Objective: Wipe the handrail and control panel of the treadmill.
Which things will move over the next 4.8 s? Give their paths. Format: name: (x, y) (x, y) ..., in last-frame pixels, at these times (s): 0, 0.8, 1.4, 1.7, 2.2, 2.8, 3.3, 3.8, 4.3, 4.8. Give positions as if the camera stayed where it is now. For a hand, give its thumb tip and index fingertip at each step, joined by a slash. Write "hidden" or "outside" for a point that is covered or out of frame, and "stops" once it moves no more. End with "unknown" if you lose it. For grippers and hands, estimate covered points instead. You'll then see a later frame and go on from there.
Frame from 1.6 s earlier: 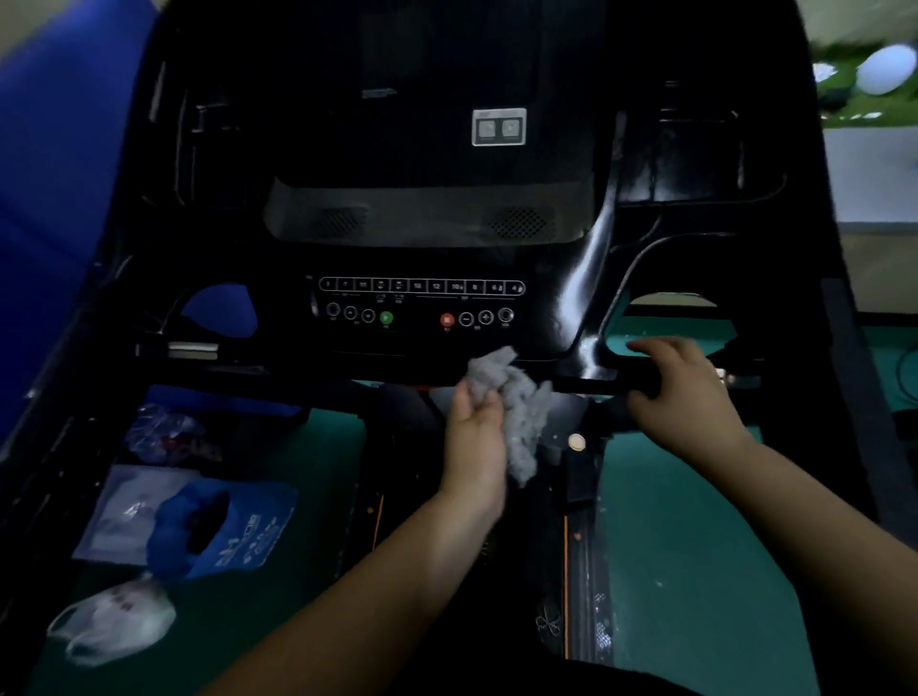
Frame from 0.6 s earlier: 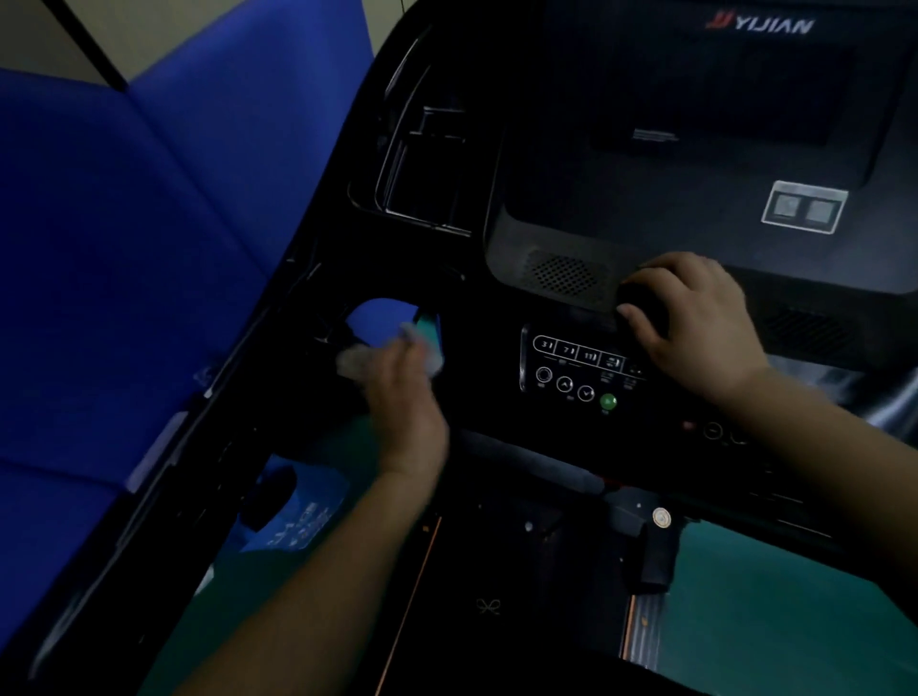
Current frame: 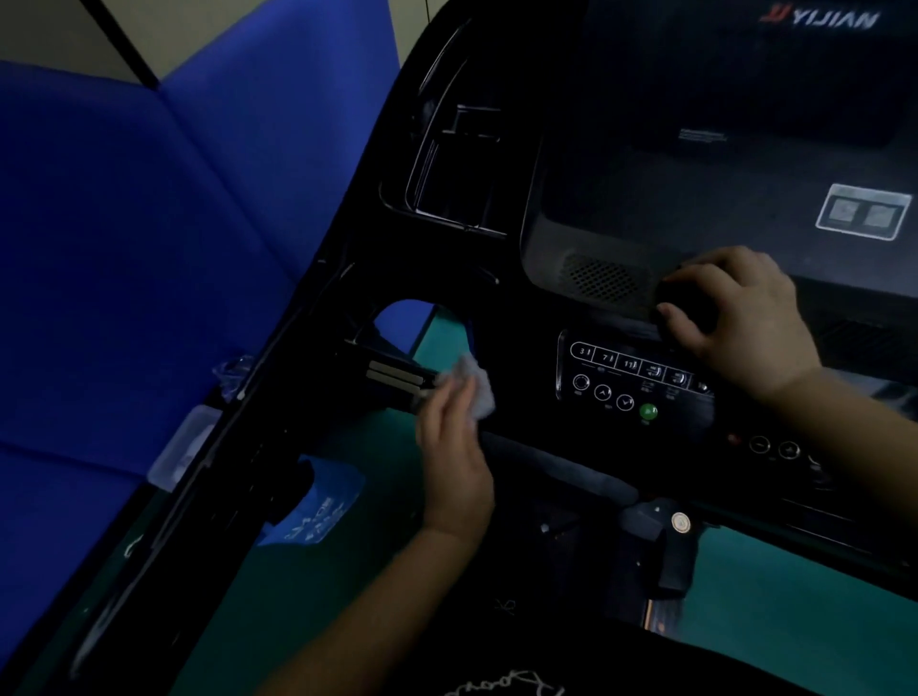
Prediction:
gray cleaning cloth: (468, 387) (525, 456) (419, 353) (381, 355) (483, 281) (403, 209) (394, 120) outside outside (491, 9)
left hand: (465, 414)/(468, 372) (552, 459)/(501, 432) (429, 365)/(433, 341) (445, 360)/(449, 373) (511, 321)/(488, 271) (426, 234)/(428, 187) (404, 148)/(382, 96) outside (464, 37)/outside (504, 46)/outside

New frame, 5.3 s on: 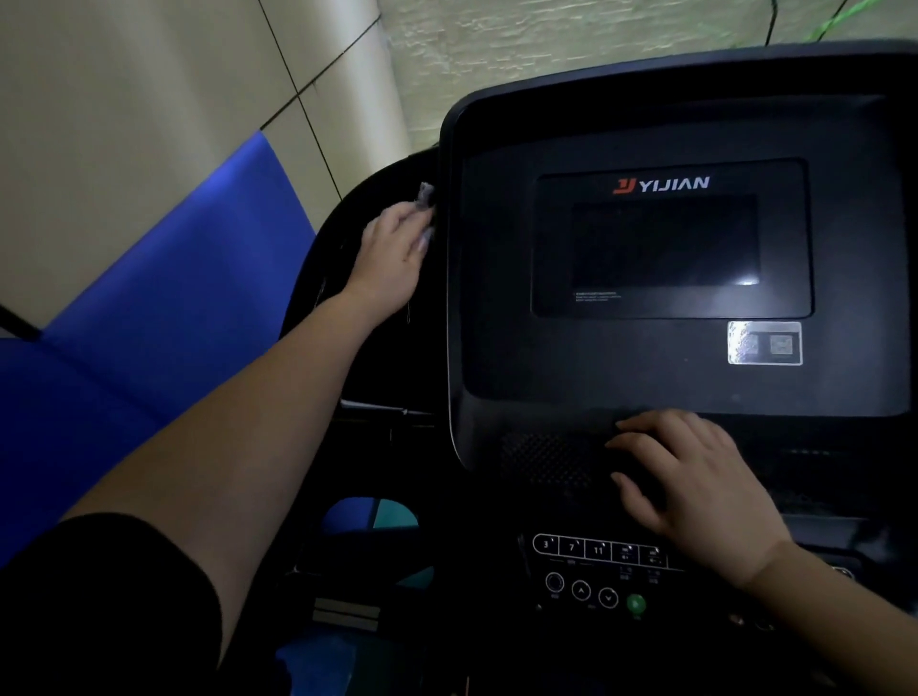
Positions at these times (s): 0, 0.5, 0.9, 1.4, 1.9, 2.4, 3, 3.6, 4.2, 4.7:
gray cleaning cloth: (425, 205) (416, 358) (385, 263) (362, 379) (370, 384) (371, 385) (385, 386) (395, 382) (422, 389) (427, 388)
left hand: (419, 236)/(427, 208) (405, 385)/(427, 359) (391, 303)/(396, 258) (350, 374)/(366, 359) (365, 394)/(378, 382) (368, 387)/(371, 385) (381, 393)/(391, 379) (391, 396)/(403, 401) (422, 398)/(433, 391) (426, 394)/(426, 412)

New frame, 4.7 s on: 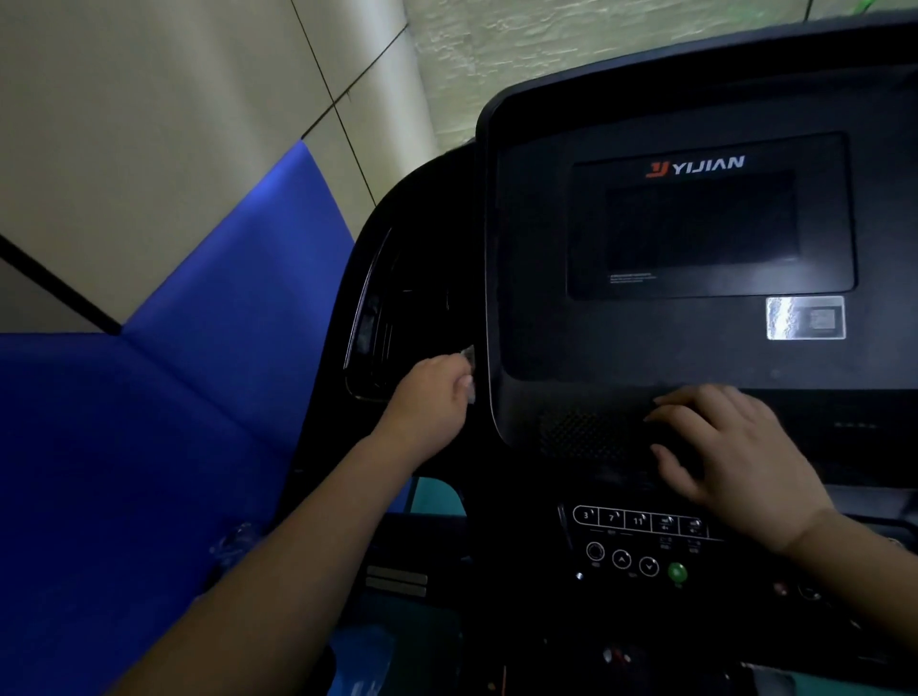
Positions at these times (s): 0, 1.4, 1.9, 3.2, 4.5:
gray cleaning cloth: (468, 370) (444, 375) (442, 365) (446, 396) (310, 439)
left hand: (466, 376)/(467, 392) (439, 370)/(444, 374) (452, 380)/(448, 374) (464, 444)/(460, 412) (307, 474)/(300, 418)

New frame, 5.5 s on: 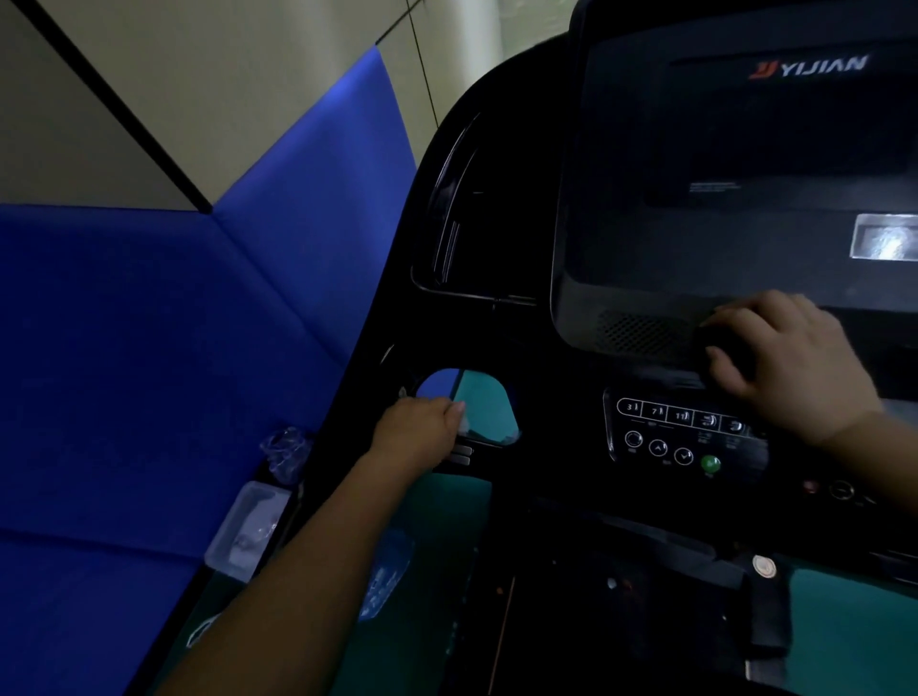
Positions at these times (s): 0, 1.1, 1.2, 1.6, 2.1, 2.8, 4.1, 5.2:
gray cleaning cloth: (460, 423) (510, 377) (493, 362) (493, 504) (417, 450) (678, 558) (351, 368) outside
left hand: (456, 404)/(444, 419) (518, 386)/(491, 353) (510, 374)/(479, 351) (484, 469)/(489, 447) (434, 455)/(405, 448) (639, 534)/(620, 504) (369, 391)/(344, 349) outside
right hand: (716, 347)/(719, 324) (715, 346)/(716, 323) (715, 347)/(718, 324) (715, 347)/(722, 320) (716, 349)/(720, 323) (715, 350)/(715, 322) (505, 485)/(501, 444) (511, 485)/(501, 441)

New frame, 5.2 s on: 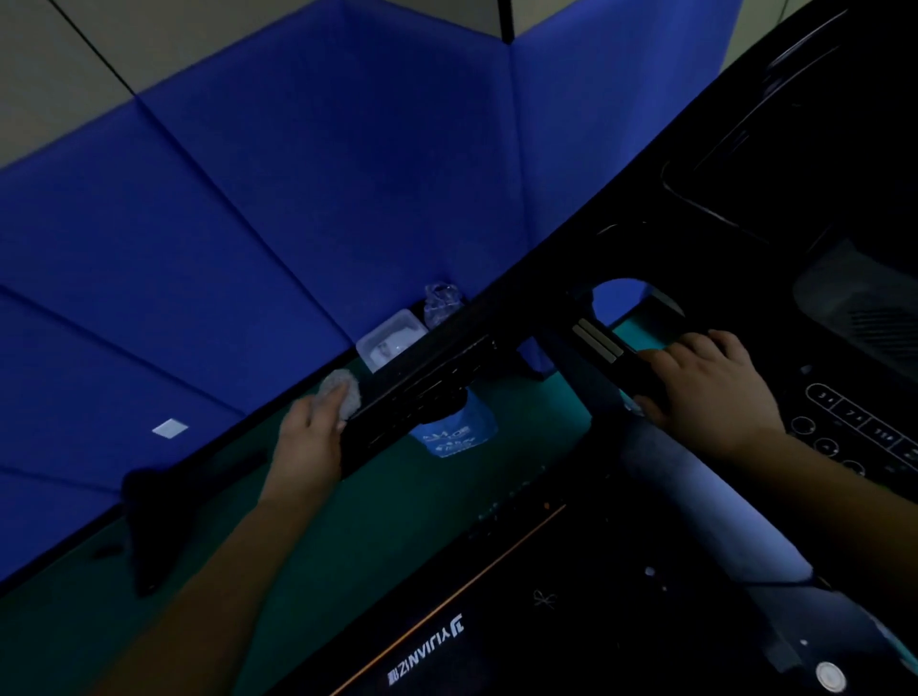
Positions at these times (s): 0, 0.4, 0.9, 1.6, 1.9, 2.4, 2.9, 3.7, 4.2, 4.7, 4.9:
gray cleaning cloth: (340, 396) (398, 359) (302, 430) (327, 418) (403, 376) (511, 446) (512, 319) (524, 324) (421, 401) (331, 465) (341, 462)
left hand: (338, 416)/(342, 382) (388, 400)/(396, 352) (309, 450)/(301, 424) (326, 433)/(313, 413) (383, 383)/(388, 377) (452, 396)/(459, 371) (339, 422)/(353, 389) (342, 426)/(351, 396) (341, 439)/(331, 426) (329, 442)/(329, 433) (328, 442)/(331, 430)
right hand: (641, 399)/(653, 362) (639, 399)/(652, 359) (639, 391)/(649, 357) (637, 394)/(648, 355) (644, 397)/(653, 356) (556, 392)/(527, 392) (486, 316)/(519, 305) (506, 322)/(521, 315) (405, 412)/(438, 386) (321, 478)/(339, 459) (335, 472)/(357, 446)

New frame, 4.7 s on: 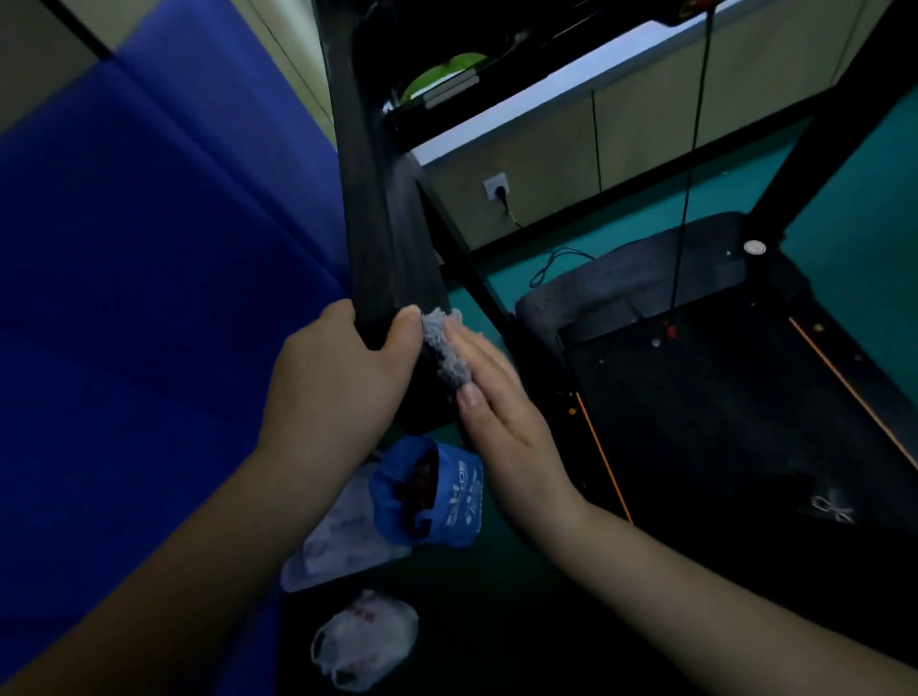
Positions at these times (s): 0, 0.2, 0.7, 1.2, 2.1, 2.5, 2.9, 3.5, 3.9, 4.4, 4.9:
gray cleaning cloth: (446, 346) (447, 343) (400, 193) (452, 211) (426, 281) (400, 152) (445, 261) (419, 360) (442, 433) (300, 456) (380, 308)
left hand: (411, 298)/(395, 337) (410, 295)/(392, 333) (418, 301)/(381, 335) (418, 309)/(404, 327) (435, 378)/(403, 305) (436, 378)/(404, 308) (435, 376)/(405, 311) (381, 420)/(364, 375) (360, 441)/(374, 418) (281, 432)/(295, 414) (381, 324)/(397, 305)
right hand: (457, 380)/(444, 325) (459, 353)/(437, 307) (411, 205)/(395, 183) (463, 210)/(439, 203) (435, 313)/(424, 277) (410, 166)/(401, 156) (449, 268)/(426, 265) (428, 409)/(410, 334) (440, 489)/(413, 452) (342, 404)/(306, 383) (371, 234)/(394, 222)

